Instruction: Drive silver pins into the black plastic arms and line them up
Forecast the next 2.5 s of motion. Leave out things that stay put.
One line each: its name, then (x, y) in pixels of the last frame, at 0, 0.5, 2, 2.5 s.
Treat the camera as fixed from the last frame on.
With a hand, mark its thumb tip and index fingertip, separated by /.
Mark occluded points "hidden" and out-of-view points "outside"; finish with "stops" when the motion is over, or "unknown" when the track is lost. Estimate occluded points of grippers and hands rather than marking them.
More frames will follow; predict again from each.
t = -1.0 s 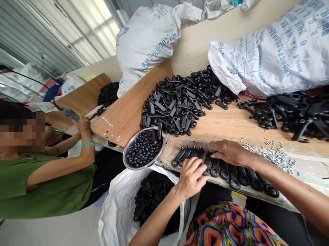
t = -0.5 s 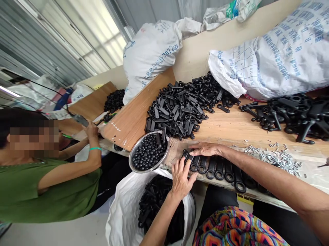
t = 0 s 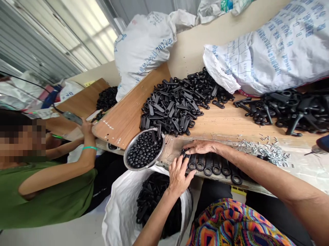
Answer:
pair of black plastic arms: (257, 175) (257, 175) (277, 169) (281, 173)
row of black plastic arms: (208, 164) (212, 161) (213, 160) (218, 161)
left hand: (192, 171)/(187, 159) (209, 176)/(208, 167) (257, 182)/(261, 179) (270, 192)/(266, 190)
right hand: (186, 153)/(183, 149) (229, 176)/(225, 174) (277, 185)/(275, 183) (285, 192)/(282, 190)

